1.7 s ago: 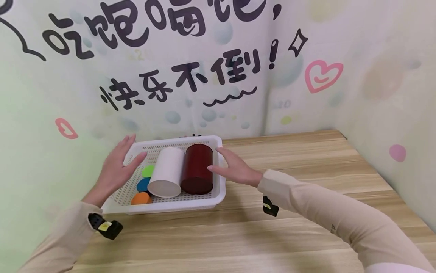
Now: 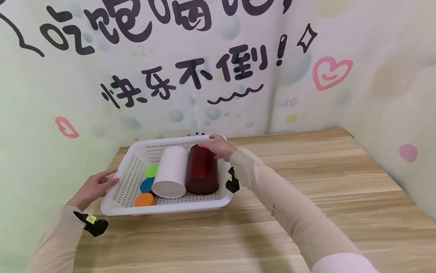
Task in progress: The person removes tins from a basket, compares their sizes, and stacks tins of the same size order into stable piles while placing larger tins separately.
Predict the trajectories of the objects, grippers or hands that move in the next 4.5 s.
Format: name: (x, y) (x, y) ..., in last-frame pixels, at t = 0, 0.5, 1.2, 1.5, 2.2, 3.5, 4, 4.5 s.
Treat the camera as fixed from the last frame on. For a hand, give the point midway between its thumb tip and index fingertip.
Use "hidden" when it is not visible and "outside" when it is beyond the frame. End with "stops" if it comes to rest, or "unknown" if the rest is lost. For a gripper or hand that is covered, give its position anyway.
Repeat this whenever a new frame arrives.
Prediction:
large dark red tin: (202, 169) (202, 169) (199, 169) (198, 170) (197, 169) (201, 156) (226, 152) (262, 140)
right hand: (203, 141) (202, 144) (199, 150) (199, 152) (202, 153) (198, 140) (226, 133) (265, 125)

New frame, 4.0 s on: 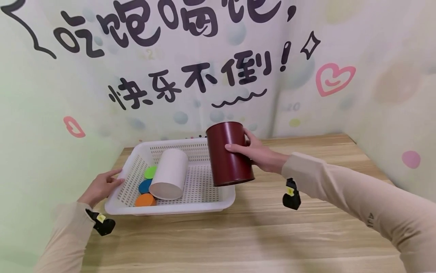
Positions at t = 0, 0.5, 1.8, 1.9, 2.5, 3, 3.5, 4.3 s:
large dark red tin: (230, 154) (266, 143) (297, 148) (298, 149) (297, 151) stops
right hand: (230, 136) (268, 128) (303, 135) (305, 136) (303, 141) (302, 146) (302, 149) (313, 137)

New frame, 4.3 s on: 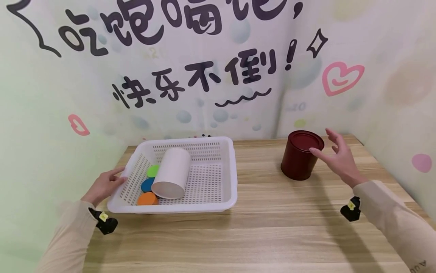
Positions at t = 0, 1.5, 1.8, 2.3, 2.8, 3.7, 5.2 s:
large white tin: (172, 173) (172, 173) (172, 173) (172, 173) (172, 173) (176, 173) (189, 172)
right hand: (318, 138) (207, 132) (193, 140) (186, 144) (187, 153) (182, 158) (191, 158)

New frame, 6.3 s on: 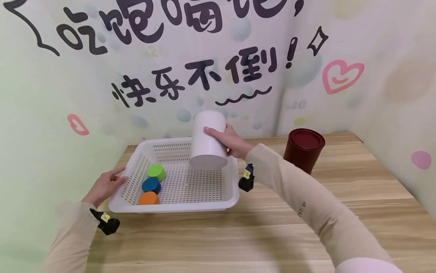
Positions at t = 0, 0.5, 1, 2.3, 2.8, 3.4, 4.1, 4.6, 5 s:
large white tin: (208, 140) (243, 142) (274, 163) (313, 185) (318, 182) (319, 179) (314, 174) stops
right hand: (212, 127) (248, 129) (279, 146) (320, 179) (326, 182) (327, 179) (343, 168) (340, 145) (300, 138)

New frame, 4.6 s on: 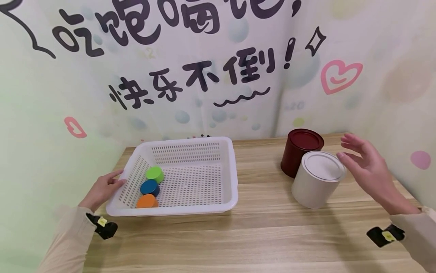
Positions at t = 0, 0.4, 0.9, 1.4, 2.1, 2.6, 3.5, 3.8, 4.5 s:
right hand: (339, 146) (299, 139) (239, 135) (193, 132) (161, 145) (156, 158) (153, 170) (156, 169) (158, 173)

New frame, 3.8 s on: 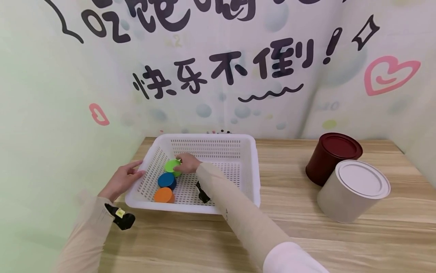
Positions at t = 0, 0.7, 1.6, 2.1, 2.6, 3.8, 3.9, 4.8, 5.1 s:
small green tin: (172, 167) (172, 167) (173, 169) (173, 169) (177, 171) (180, 175) (180, 175) (192, 157) (212, 157)
right hand: (174, 164) (176, 168) (177, 168) (174, 166) (180, 166) (179, 173) (179, 174) (191, 156) (211, 155)

